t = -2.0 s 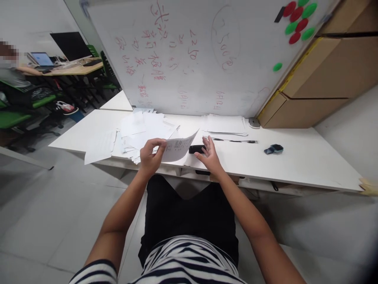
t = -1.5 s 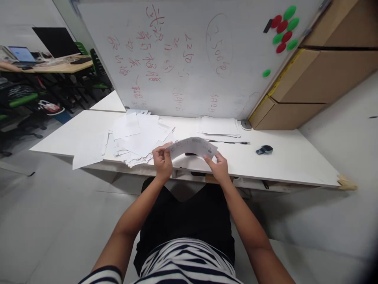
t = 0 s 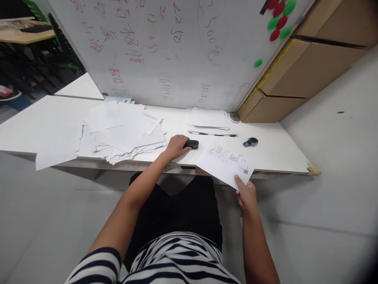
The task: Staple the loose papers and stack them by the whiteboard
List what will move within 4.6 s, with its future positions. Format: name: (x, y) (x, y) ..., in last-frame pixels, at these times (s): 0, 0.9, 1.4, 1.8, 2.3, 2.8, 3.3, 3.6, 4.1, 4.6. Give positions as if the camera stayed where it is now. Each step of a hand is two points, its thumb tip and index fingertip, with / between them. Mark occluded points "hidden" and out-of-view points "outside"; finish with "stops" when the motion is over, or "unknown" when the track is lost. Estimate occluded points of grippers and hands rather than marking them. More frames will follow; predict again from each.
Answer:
set of printed white sheets: (226, 165) (216, 165) (208, 162) (207, 163) (209, 164) (209, 164) (209, 164) (210, 162) (222, 155) (218, 158)
left hand: (190, 148)/(190, 140) (191, 148)/(190, 143) (191, 147)/(192, 144) (197, 137)/(194, 137) (202, 137)/(196, 131) (204, 139)/(198, 131) (190, 130)/(191, 131) (193, 148)/(187, 144) (189, 142)/(181, 141) (188, 142)/(181, 141)
right hand: (234, 174)/(235, 175) (227, 173)/(228, 173) (220, 168)/(220, 171) (219, 169)/(219, 171) (225, 167)/(223, 167) (222, 168)/(221, 168) (227, 171)/(231, 166) (229, 171)/(233, 167) (241, 167)/(245, 163) (236, 170)/(239, 166)

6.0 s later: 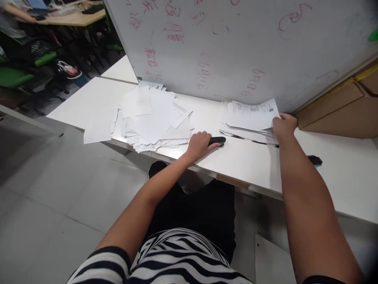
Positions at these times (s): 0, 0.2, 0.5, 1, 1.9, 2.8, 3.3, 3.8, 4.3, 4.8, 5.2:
left hand: (220, 144)/(209, 141) (219, 144)/(209, 141) (219, 144)/(209, 140) (220, 149)/(215, 143) (210, 145)/(210, 128) (159, 125)/(148, 113) (159, 135)/(151, 131) (159, 148)/(152, 140) (158, 144)/(152, 136) (154, 138)/(150, 134) (151, 136)/(149, 134)

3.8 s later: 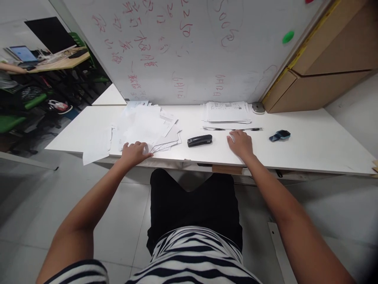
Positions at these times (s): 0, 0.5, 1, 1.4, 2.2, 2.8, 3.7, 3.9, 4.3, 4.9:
set of white sheets with QR code: hidden (145, 125) (145, 127) (148, 128) (148, 132) (144, 135) (149, 128) (173, 132) (198, 142) (204, 143)
left hand: (154, 153)/(146, 148) (152, 150)/(146, 145) (148, 145)/(144, 143) (145, 143)/(143, 143) (132, 139)/(133, 134) (148, 156)/(148, 148) (120, 130)/(119, 133) (139, 134)/(138, 133) (169, 128)/(171, 134) (187, 144)/(182, 136)
right hand: (229, 137)/(229, 133) (229, 137)/(229, 134) (229, 137)/(229, 134) (229, 137)/(229, 134) (230, 137)/(230, 134) (229, 137)/(230, 134) (226, 136)/(231, 123) (209, 141)/(225, 114) (220, 140)/(217, 134) (221, 145)/(222, 143)

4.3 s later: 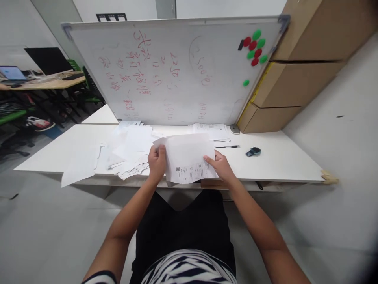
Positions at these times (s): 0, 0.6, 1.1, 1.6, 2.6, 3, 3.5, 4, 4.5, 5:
set of white sheets with QR code: (187, 158) (193, 159) (196, 164) (204, 159) (224, 180) (218, 180) (214, 182) stops
left hand: (161, 146)/(163, 151) (178, 160)/(173, 153) (183, 165)/(183, 163) (185, 163)/(186, 166) (193, 160)/(192, 156) (193, 162)/(191, 158) (193, 163)/(192, 159) (193, 164)/(192, 159) (194, 164)/(192, 159) (204, 150)/(200, 151)
right hand: (205, 156)/(203, 151) (207, 160)/(208, 159) (206, 166)/(207, 165) (209, 165)/(209, 164) (234, 188)/(237, 193) (229, 187)/(231, 192) (225, 187)/(226, 190) (224, 187)/(225, 187) stops

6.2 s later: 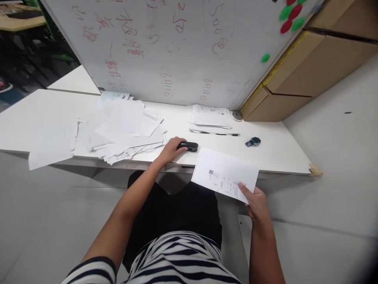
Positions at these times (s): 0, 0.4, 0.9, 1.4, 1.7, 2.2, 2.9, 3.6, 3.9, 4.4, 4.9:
set of white sheets with QR code: (225, 174) (227, 174) (221, 171) (218, 108) (210, 115) (209, 113) (208, 115) stops
left hand: (186, 148)/(186, 142) (184, 148)/(186, 142) (185, 148)/(186, 142) (187, 146)/(187, 141) (187, 146)/(187, 141) (187, 146)/(187, 141) (186, 146)/(187, 141) (186, 146)/(185, 137) (151, 136)/(147, 128) (130, 133)/(127, 129) (120, 121)/(117, 125)
right hand: (238, 184)/(236, 183) (240, 185)/(239, 183) (234, 179)/(234, 178) (223, 113)/(227, 113) (215, 118)/(232, 106) (204, 124)/(204, 123) (200, 124)/(201, 122) (197, 149)/(196, 145) stops

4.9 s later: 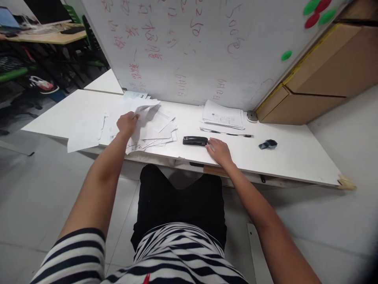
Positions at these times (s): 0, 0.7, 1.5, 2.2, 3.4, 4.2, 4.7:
set of white sheets: (145, 113) (182, 148) (192, 142) (198, 145) (233, 166) (222, 161) (222, 162)
left hand: (138, 116)/(135, 119) (160, 144)/(162, 144) (176, 137)/(173, 136) (182, 144)/(178, 152) (203, 142)/(199, 137) (203, 142)/(200, 138) (204, 144)/(202, 140)
right hand: (208, 146)/(206, 143) (203, 151)/(202, 140) (207, 145)/(205, 143) (205, 148)/(204, 147) (243, 173)/(242, 172) (233, 167)/(233, 166) (233, 168)/(232, 166)

